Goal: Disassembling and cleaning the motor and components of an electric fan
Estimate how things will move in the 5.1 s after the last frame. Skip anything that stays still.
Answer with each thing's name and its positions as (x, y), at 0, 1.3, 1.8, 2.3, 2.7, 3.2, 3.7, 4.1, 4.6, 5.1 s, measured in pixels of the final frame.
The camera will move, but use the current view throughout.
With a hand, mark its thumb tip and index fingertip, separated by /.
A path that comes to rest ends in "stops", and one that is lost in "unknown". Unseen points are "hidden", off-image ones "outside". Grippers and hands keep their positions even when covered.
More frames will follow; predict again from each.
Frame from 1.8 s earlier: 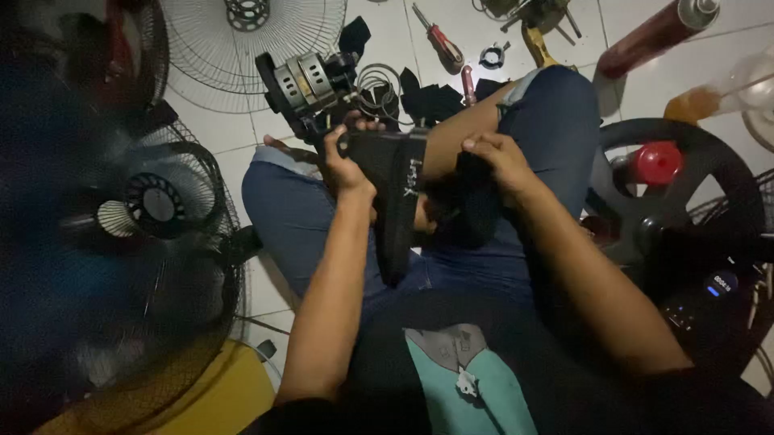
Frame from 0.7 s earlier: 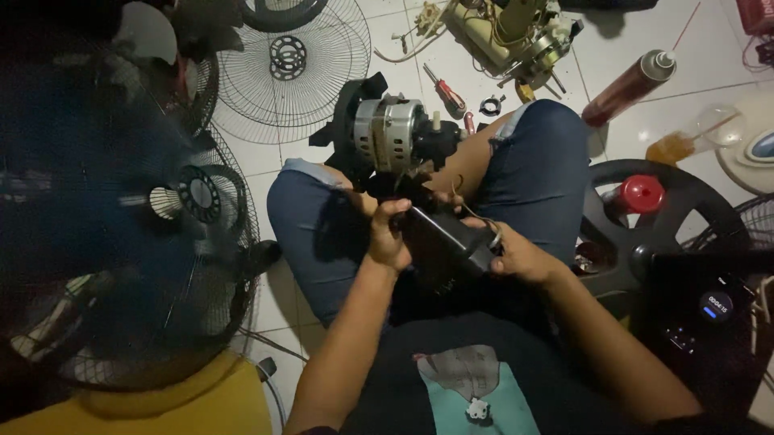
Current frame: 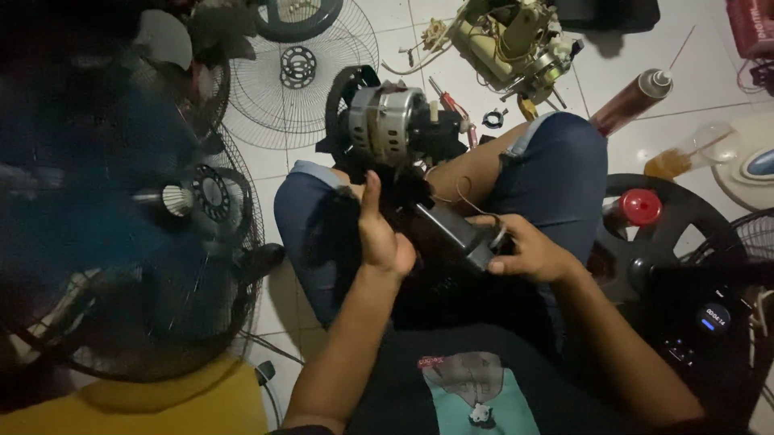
fan motor assembly with black housing: (405, 175) (381, 88) (379, 98) (391, 105) (390, 106) (390, 107) (396, 108) stops
black cleaning cloth: (508, 285) (418, 110) (408, 134) (417, 128) (416, 143) (432, 74) (434, 67) (447, 123) (445, 137) (441, 141)
left hand: (373, 173)/(400, 162) (360, 76)/(390, 76) (352, 89)/(382, 86) (351, 92)/(382, 87) (350, 98)/(379, 89) (351, 108)/(377, 92) (354, 118)/(376, 92) (359, 127)/(375, 93) (391, 103)/(388, 87) (385, 103)/(389, 97)
right hand: (482, 272)/(461, 236) (401, 94)/(408, 78) (383, 109)/(383, 106) (414, 100)/(413, 100) (407, 113)/(399, 112) (393, 69)/(411, 62) (411, 75)/(407, 65) (428, 70)/(431, 100) (429, 90)/(425, 112) (431, 71)/(434, 102)

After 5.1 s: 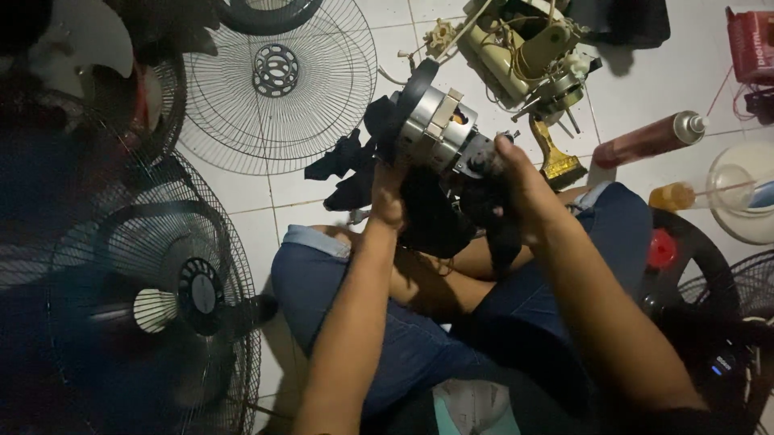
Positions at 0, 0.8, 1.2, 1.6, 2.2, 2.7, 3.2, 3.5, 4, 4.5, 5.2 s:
black cleaning cloth: (493, 215) (502, 220) (504, 220) (499, 212) (510, 176) (524, 177) (507, 188) (498, 186) (516, 171) (510, 163) (506, 185)
left hand: (413, 152)/(412, 138) (416, 140)/(409, 133) (419, 143)/(416, 137) (435, 140)/(430, 130) (432, 155)/(425, 136) (426, 165)/(419, 142) (423, 173)/(418, 147) (421, 178)/(417, 151) (416, 183)/(416, 157) (420, 158)/(422, 142) (436, 176)/(421, 141)
right hand: (492, 137)/(478, 159) (489, 151)/(480, 165) (488, 150)/(482, 165) (474, 161)/(463, 173) (483, 171)/(486, 163) (500, 160)/(494, 150) (482, 186)/(491, 154) (482, 175)/(477, 159) (475, 157)/(481, 151) (476, 164)/(483, 158) (483, 181)/(485, 154)

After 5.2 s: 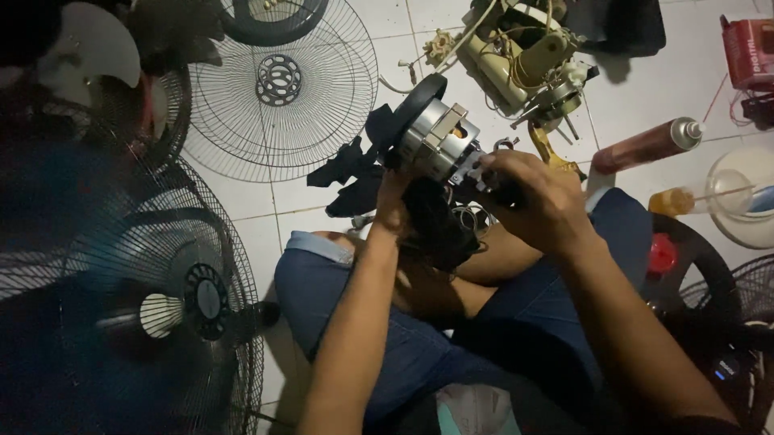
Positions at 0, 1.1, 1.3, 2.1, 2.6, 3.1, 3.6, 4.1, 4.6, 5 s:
fan motor assembly with black housing: (433, 167) (431, 167) (433, 169) (438, 167) (431, 165) (422, 165) (425, 152) (422, 153) (425, 158) (423, 151)
black cleaning cloth: (505, 191) (495, 190) (508, 192) (507, 174) (508, 191) (510, 196) (500, 177) (517, 175) (495, 170) (509, 149)
left hand: (436, 183)/(421, 149) (423, 172)/(421, 169) (419, 150)/(422, 154) (417, 153)/(438, 150) (412, 164)/(426, 153) (411, 197)/(405, 171) (418, 164)/(391, 135) (420, 170)/(390, 143) (426, 172)/(395, 145) (430, 169)/(395, 142)
right hand: (483, 187)/(485, 161) (471, 186)/(474, 160) (465, 203)/(477, 164) (481, 169)/(479, 163) (480, 195)/(476, 159) (476, 192)/(473, 173) (481, 136)/(482, 124) (524, 83)/(488, 112) (470, 119)/(474, 147) (464, 137)/(469, 116)

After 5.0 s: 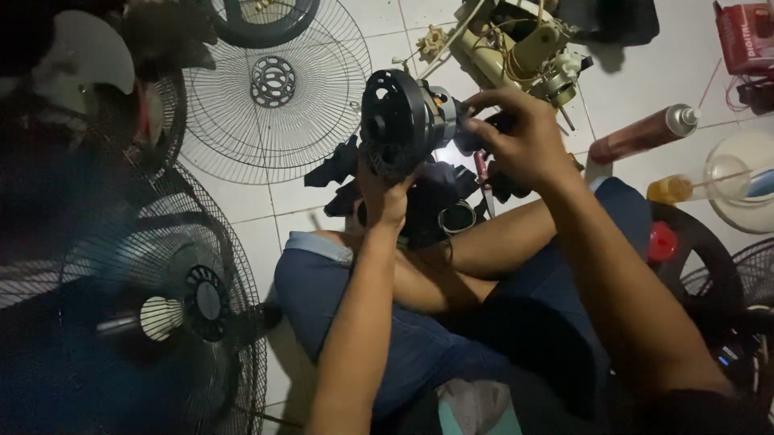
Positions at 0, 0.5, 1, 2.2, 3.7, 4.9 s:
fan motor assembly with black housing: (417, 145) (415, 146) (411, 152) (285, 105) (354, 182) (332, 188)
black cleaning cloth: (502, 139) (498, 156) (501, 158) hidden hidden hidden
left hand: (426, 163)/(390, 138) (425, 162)/(392, 139) (424, 163)/(397, 155) (297, 108)/(266, 99) (356, 183)/(349, 171) (227, 146)/(237, 158)
right hand: (457, 129)/(462, 108) (471, 108)/(471, 110) (461, 132)/(462, 124) (470, 215)/(467, 204) (473, 219)/(483, 200) (476, 217)/(476, 211)

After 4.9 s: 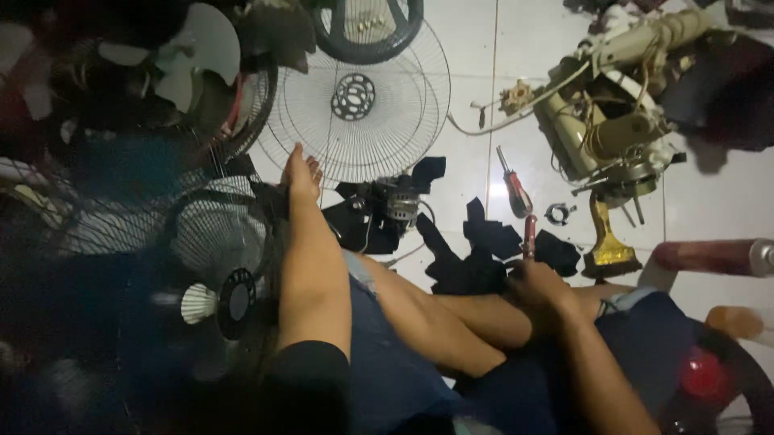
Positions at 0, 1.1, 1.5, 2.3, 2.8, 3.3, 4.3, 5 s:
fan motor assembly with black housing: (375, 208) (375, 208) (390, 211) (367, 153) (375, 171) stops
round black wire fan grille: (353, 95) (432, 75) (387, 66) (394, 40) (440, 91) (468, 134) (496, 200) (445, 245)
yellow paintbrush: (607, 244) (607, 244) (607, 244) (607, 244) (598, 247) (625, 227) (656, 309) (536, 341)
left hand: (298, 142)/(304, 153) (338, 137)/(337, 116) (309, 170)/(318, 145) (323, 142)/(321, 118) (351, 158)/(347, 131) (356, 182)/(357, 158) (352, 141)/(385, 120) (327, 169)/(357, 135)
right hand: (508, 279)/(511, 271) (514, 271)/(512, 264) (400, 228)/(422, 224) (362, 163)/(385, 155) (586, 247)/(596, 230) (611, 221)/(631, 214) (631, 296)/(656, 293) (529, 341)/(523, 337)

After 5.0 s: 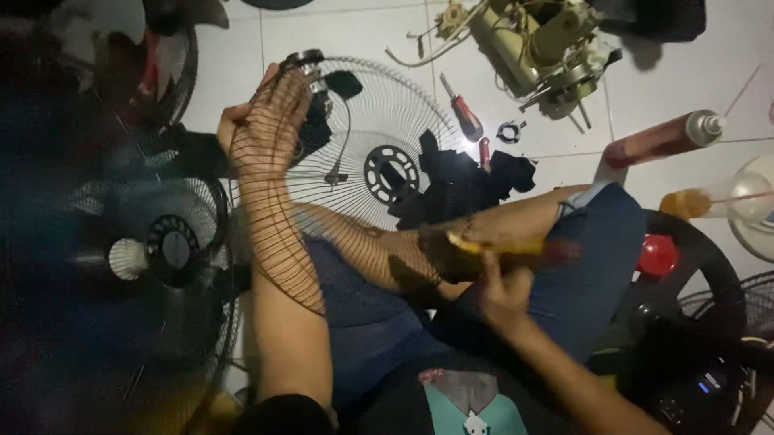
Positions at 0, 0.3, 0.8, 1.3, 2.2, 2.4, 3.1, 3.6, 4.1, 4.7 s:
yellow paintbrush: (490, 247) (478, 210) (502, 137) (478, 120) (460, 39) (354, 65) (309, 32) (517, 89) (406, 199) (412, 192)
left hand: (246, 106)/(276, 69) (244, 117)/(275, 97) (250, 117)/(277, 97) (259, 113)/(286, 90) (268, 90)/(302, 72) (267, 91)/(301, 72) (271, 98)/(295, 71) (267, 93)/(298, 71) (266, 90)/(300, 74) (263, 95)/(298, 79)
right hand: (488, 254)/(484, 253) (481, 205)/(486, 191) (505, 137)/(504, 133) (478, 118)/(489, 107) (467, 58)/(479, 39) (356, 91)/(356, 83) (319, 62)/(315, 46) (518, 87)/(521, 80) (410, 215)/(417, 202) (425, 204)/(420, 188)

